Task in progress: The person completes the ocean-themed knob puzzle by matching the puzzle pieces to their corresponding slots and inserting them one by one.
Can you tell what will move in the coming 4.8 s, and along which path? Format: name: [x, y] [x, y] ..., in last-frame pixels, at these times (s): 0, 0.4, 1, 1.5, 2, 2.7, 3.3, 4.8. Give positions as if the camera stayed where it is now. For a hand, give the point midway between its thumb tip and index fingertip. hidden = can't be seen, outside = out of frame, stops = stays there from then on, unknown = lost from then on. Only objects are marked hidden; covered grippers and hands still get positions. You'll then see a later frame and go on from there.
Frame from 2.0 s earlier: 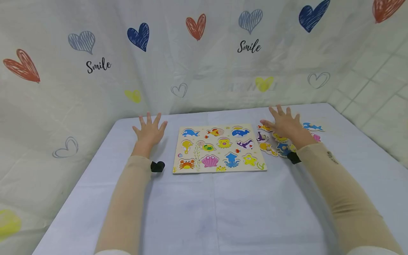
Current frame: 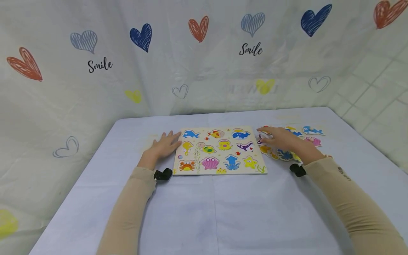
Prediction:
purple shark puzzle piece: [262, 140] [262, 140] [262, 140] [262, 140] [264, 139] [263, 136] [255, 139] [245, 146]
right hand: [264, 135] [268, 137] [270, 141] [269, 141] [273, 139] [273, 138] [265, 141] [252, 148]

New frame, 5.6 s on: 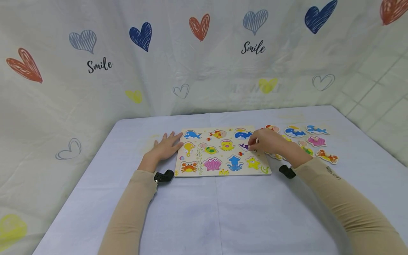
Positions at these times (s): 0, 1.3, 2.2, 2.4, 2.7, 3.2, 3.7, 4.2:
right hand: [254, 149] [254, 149] [265, 144] [269, 147] [275, 151] [277, 153] stops

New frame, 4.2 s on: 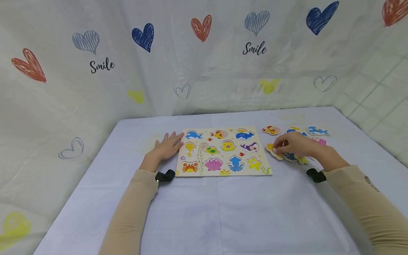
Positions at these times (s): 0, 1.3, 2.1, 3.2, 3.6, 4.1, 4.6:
yellow seahorse puzzle piece: [274, 150] [247, 137] [218, 138] [192, 146] stops
right hand: [279, 152] [253, 139] [222, 138] [196, 146] [194, 147] stops

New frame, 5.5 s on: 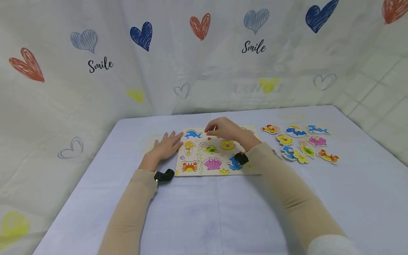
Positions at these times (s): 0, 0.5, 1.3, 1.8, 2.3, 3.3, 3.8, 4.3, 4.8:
red and yellow fish puzzle piece: [270, 129] [270, 129] [270, 129] [271, 130] [270, 130] [261, 121] [248, 121] [235, 123] [224, 128]
right hand: [212, 135] [236, 123] [273, 121] [278, 128] [278, 129] [269, 120] [255, 120] [242, 122] [231, 127]

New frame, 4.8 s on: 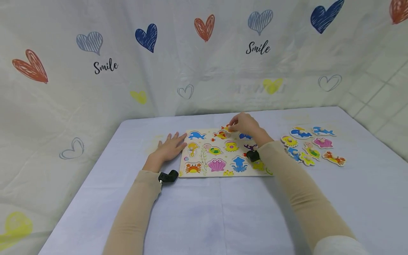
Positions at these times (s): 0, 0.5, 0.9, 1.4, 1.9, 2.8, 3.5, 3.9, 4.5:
red and yellow fish puzzle piece: [228, 129] [223, 133] stops
right hand: [235, 128] [230, 131] [228, 132] [227, 133] [227, 134] [231, 127] [248, 123] [268, 120] [293, 122]

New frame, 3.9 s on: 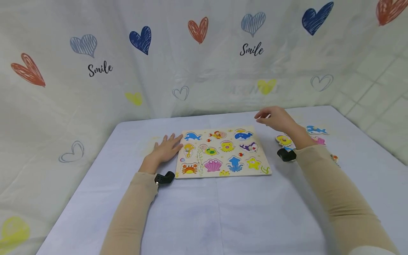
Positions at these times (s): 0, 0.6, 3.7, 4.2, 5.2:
blue whale puzzle piece: [294, 132] [294, 132] hidden [283, 125] [256, 129]
right hand: [262, 120] [286, 121] unknown

